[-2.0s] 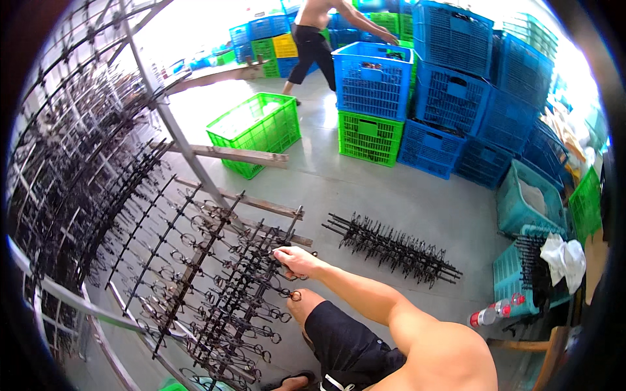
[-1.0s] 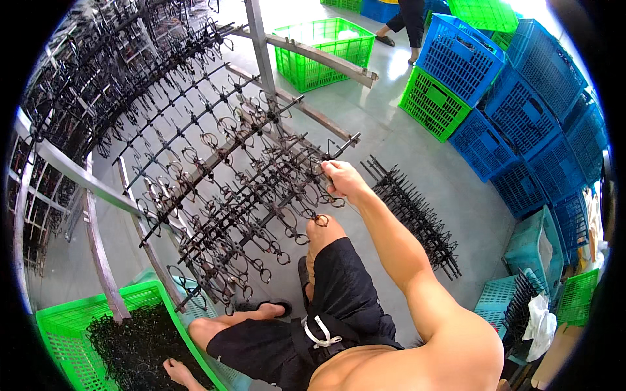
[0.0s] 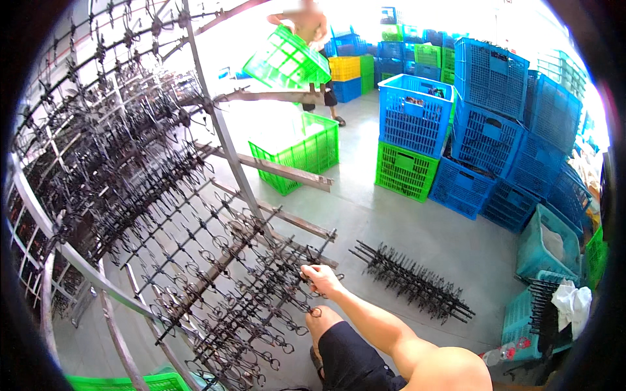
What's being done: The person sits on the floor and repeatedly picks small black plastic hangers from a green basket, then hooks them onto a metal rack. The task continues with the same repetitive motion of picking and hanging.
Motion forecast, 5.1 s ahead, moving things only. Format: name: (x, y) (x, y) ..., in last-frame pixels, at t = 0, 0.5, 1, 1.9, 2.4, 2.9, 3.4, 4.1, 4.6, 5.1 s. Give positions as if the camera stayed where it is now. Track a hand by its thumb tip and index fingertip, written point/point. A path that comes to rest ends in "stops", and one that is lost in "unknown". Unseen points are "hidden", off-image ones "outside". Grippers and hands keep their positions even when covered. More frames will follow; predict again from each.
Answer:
dark eyeglass frame: hidden hidden outside (285, 373) (317, 244) (315, 245) (317, 246) (312, 243) hidden hidden
dark eyeglass frame: hidden hidden hidden (271, 381) outside (202, 372) (202, 371) (202, 371) hidden hidden
left hand: outside outside outside (274, 390)/(274, 376) outside (201, 380)/(207, 381) (201, 378)/(208, 380) (201, 377)/(208, 379) outside outside
right hand: (303, 265)/(302, 276) (299, 263)/(309, 275) outside/(273, 390) (298, 368)/(297, 371) (326, 241)/(325, 242) (324, 242)/(324, 242) (325, 243)/(325, 244) (318, 241)/(320, 244) (331, 249)/(334, 252) (355, 261)/(356, 257)

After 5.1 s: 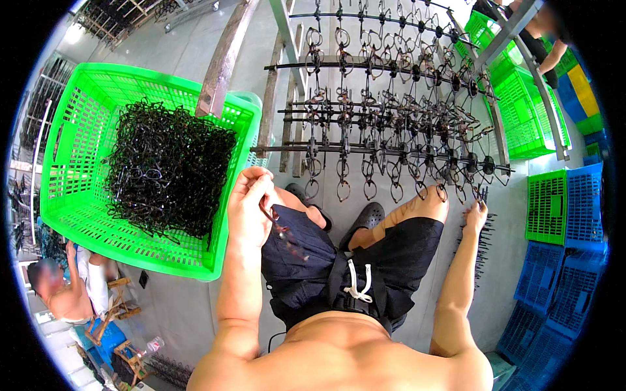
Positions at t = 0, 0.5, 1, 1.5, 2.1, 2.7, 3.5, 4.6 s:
tortoiseshell eyeglass frame: (284, 233) (304, 215) (330, 188) (311, 169) (303, 164) (308, 166) (306, 175) (306, 175)
bunch of dark eyeglass frames: hidden hidden hidden hidden (213, 153) (211, 175) (187, 210) (196, 198)
left hand: (265, 177)/(263, 173) (267, 176)/(263, 178) (223, 172)/(221, 166) (230, 146)/(221, 160) (215, 155)/(217, 161) (205, 184)/(211, 182) (184, 210)/(179, 206) (183, 197)/(179, 192)
right hand: (475, 202)/(477, 200) (313, 254)/(307, 211) (342, 179)/(335, 171) (322, 175)/(319, 165) (315, 154)/(306, 164) (313, 159)/(321, 156) (192, 217)/(190, 203) (351, 150)/(354, 150)

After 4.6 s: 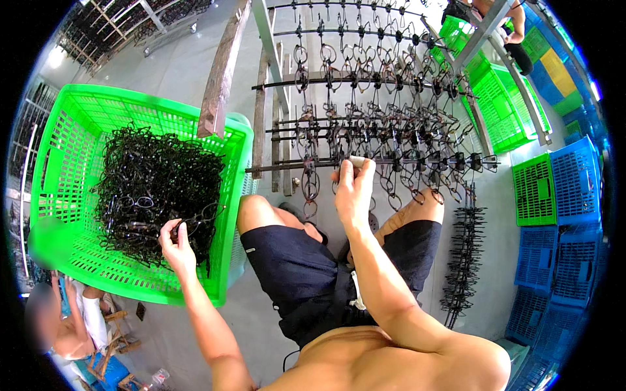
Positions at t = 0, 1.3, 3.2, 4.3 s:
bunch of dark eyeglass frames: (194, 223) (192, 214) (199, 224) (218, 227)
left hand: (181, 223)/(176, 218) (179, 232)/(177, 226) (181, 241)/(179, 227) (202, 244)/(190, 226)
right hand: (347, 163)/(349, 162) (192, 204)/(195, 188) (380, 169)/(384, 168) (409, 184)/(413, 178)

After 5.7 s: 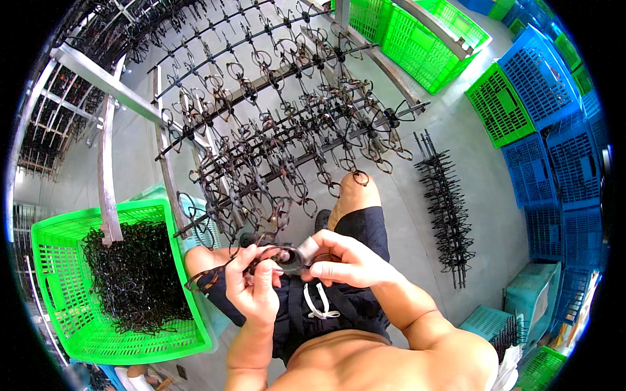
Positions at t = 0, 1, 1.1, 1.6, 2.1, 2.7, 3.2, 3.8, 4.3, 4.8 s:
bunch of dark eyeglass frames: (249, 256) (284, 254) (286, 254) (274, 280) (267, 273) (275, 257) (293, 244) (275, 240) (296, 250) (281, 259)
left hand: (263, 266)/(252, 248) (244, 266)/(248, 256) (242, 265)/(247, 256) (228, 282)/(237, 271) (228, 276)/(234, 265) (258, 250)/(262, 245) (291, 271)/(291, 268) (260, 254)/(269, 259) (279, 232)/(291, 236) (283, 269)/(285, 249)
right hand: (314, 269)/(304, 255) (315, 153)/(318, 153) (315, 155)/(319, 153) (310, 144)/(310, 140) (306, 137)/(305, 139) (313, 249)/(305, 244) (363, 145)/(363, 142) (360, 135)/(362, 138) (348, 190)/(354, 172) (391, 130)/(387, 129)

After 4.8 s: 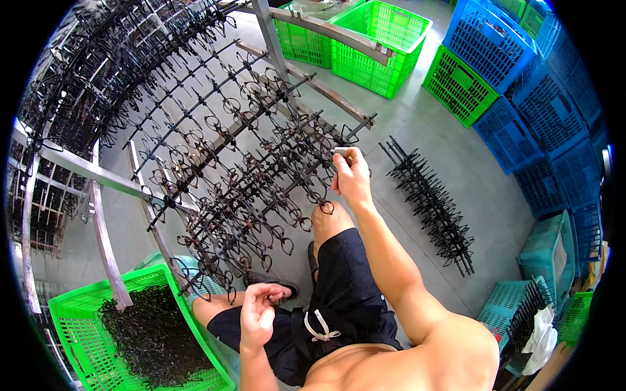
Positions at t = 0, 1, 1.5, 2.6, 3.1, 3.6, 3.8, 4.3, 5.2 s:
black clip rod loaded with eyeglass frames: (279, 198) (279, 198) (279, 198) (281, 196) (274, 230) (194, 148) (198, 109) (180, 87) (180, 87)
black clip rod with sparse hooks: hidden hidden hidden hidden hidden hidden hidden (167, 86) outside
bunch of dark eyeglass frames: (269, 296) (252, 243) (195, 283) hidden hidden hidden hidden hidden hidden
left hand: (273, 305)/(269, 287) (249, 246)/(240, 234) (182, 286)/(187, 284) (182, 286)/(180, 283) (171, 332)/(164, 325) (90, 225)/(84, 218) (99, 194)/(93, 187) (95, 227)/(86, 215) (42, 164)/(56, 147)
right hand: (338, 155)/(336, 154) (324, 215)/(318, 211) (361, 134)/(362, 135) (370, 126)/(374, 109) (383, 125)/(377, 114) (394, 77)/(387, 67) (364, 43)/(354, 27) (295, 23)/(283, 7) outside

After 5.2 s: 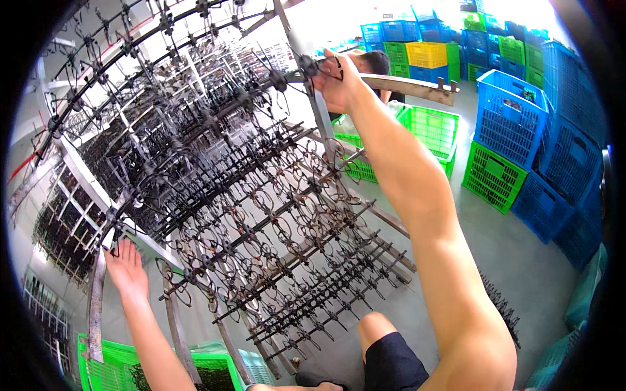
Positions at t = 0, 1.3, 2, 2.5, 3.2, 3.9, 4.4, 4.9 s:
black clip rod with sparse hooks: (201, 127) (330, 325) stops
left hand: (103, 248)/(118, 238) (241, 378)/(247, 374) (267, 355)/(269, 353) outside outside outside outside outside
right hand: (326, 50)/(325, 61) (392, 249)/(388, 250) (426, 255)/(423, 256) (428, 255)/(425, 256) (418, 261)/(418, 261) outside outside (290, 382)/(280, 381)

